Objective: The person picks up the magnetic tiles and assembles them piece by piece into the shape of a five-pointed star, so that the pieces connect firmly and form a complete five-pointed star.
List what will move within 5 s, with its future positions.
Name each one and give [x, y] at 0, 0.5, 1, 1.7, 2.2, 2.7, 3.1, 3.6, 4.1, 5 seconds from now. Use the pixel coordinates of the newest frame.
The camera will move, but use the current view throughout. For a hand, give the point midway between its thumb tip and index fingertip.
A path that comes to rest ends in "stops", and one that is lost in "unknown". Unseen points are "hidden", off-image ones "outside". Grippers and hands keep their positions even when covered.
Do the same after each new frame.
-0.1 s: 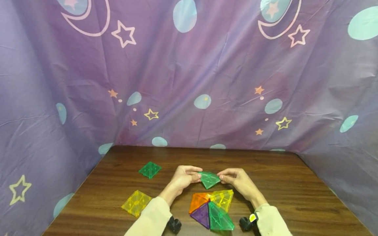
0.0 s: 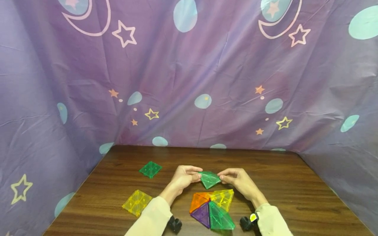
multicolored magnetic tile star assembly: [211, 208] [211, 208] [211, 208] [212, 208] [212, 207] [215, 197] [214, 194] [215, 190] [218, 187] [220, 187]
green translucent magnetic tile piece: [209, 179] [209, 180] [207, 179] [206, 177] [200, 174] [197, 177] [198, 181] [201, 178] [205, 174] [206, 174]
left hand: [207, 172] [206, 172] [204, 172] [203, 170] [197, 168] [196, 169] [198, 172] [199, 168] [194, 164] [156, 168]
right hand: [224, 175] [224, 172] [241, 171] [236, 193] [233, 213] [238, 193] [238, 192] [240, 192] [243, 189] [245, 182]

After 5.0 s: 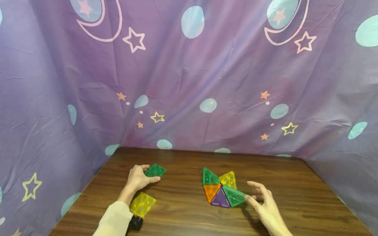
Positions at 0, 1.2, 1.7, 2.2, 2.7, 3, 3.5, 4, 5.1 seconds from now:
green translucent magnetic tile piece: [155, 172] [175, 190] [176, 190] [177, 189] [179, 187] stops
left hand: [160, 170] [175, 184] [176, 187] [177, 186] [179, 182] [180, 181] stops
right hand: [250, 187] [189, 183] [189, 189] [188, 189] [191, 185] [193, 184] [193, 183] [192, 181] [246, 187]

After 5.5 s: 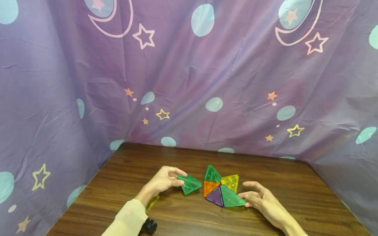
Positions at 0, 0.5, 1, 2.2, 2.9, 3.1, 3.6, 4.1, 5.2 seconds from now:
multicolored magnetic tile star assembly: [221, 189] [220, 189] [219, 188] [219, 184] [221, 183] [222, 183] [223, 183] [224, 183] [231, 185]
green translucent magnetic tile piece: [212, 174] [212, 174] [213, 173] [219, 171] [222, 170] [223, 170] [223, 170] [223, 169] hidden
green translucent magnetic tile piece: [190, 184] [199, 183] [203, 184] [204, 176] [206, 172] stops
yellow translucent magnetic tile piece: [153, 201] [153, 201] [153, 201] [153, 201] [153, 202] [152, 202] [156, 198] [173, 194] [182, 191]
left hand: [191, 177] [200, 177] [203, 176] [191, 171] [154, 187] [153, 195] [158, 197] [167, 189] [179, 188]
right hand: [249, 188] [247, 187] [247, 187] [240, 181] [240, 182] [240, 182] [239, 180] [241, 179] [218, 167]

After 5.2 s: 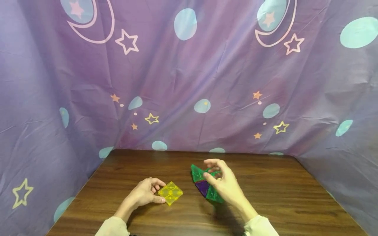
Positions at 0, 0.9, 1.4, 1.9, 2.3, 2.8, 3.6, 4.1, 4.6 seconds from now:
green translucent magnetic tile piece: hidden [215, 169] [215, 169] [215, 169] [215, 169] [215, 169] [215, 169] [211, 172] [208, 174]
yellow translucent magnetic tile piece: [171, 193] [173, 196] [173, 193] [175, 194] [174, 193] [173, 193] [173, 192] [178, 186] [187, 185]
left hand: [171, 192] [171, 194] [173, 190] [174, 186] [172, 185] [171, 185] [171, 185] [175, 180] [183, 179]
right hand: [208, 167] [184, 195] [186, 191] [188, 189] [188, 188] [198, 163] [234, 168] [224, 180] [220, 182]

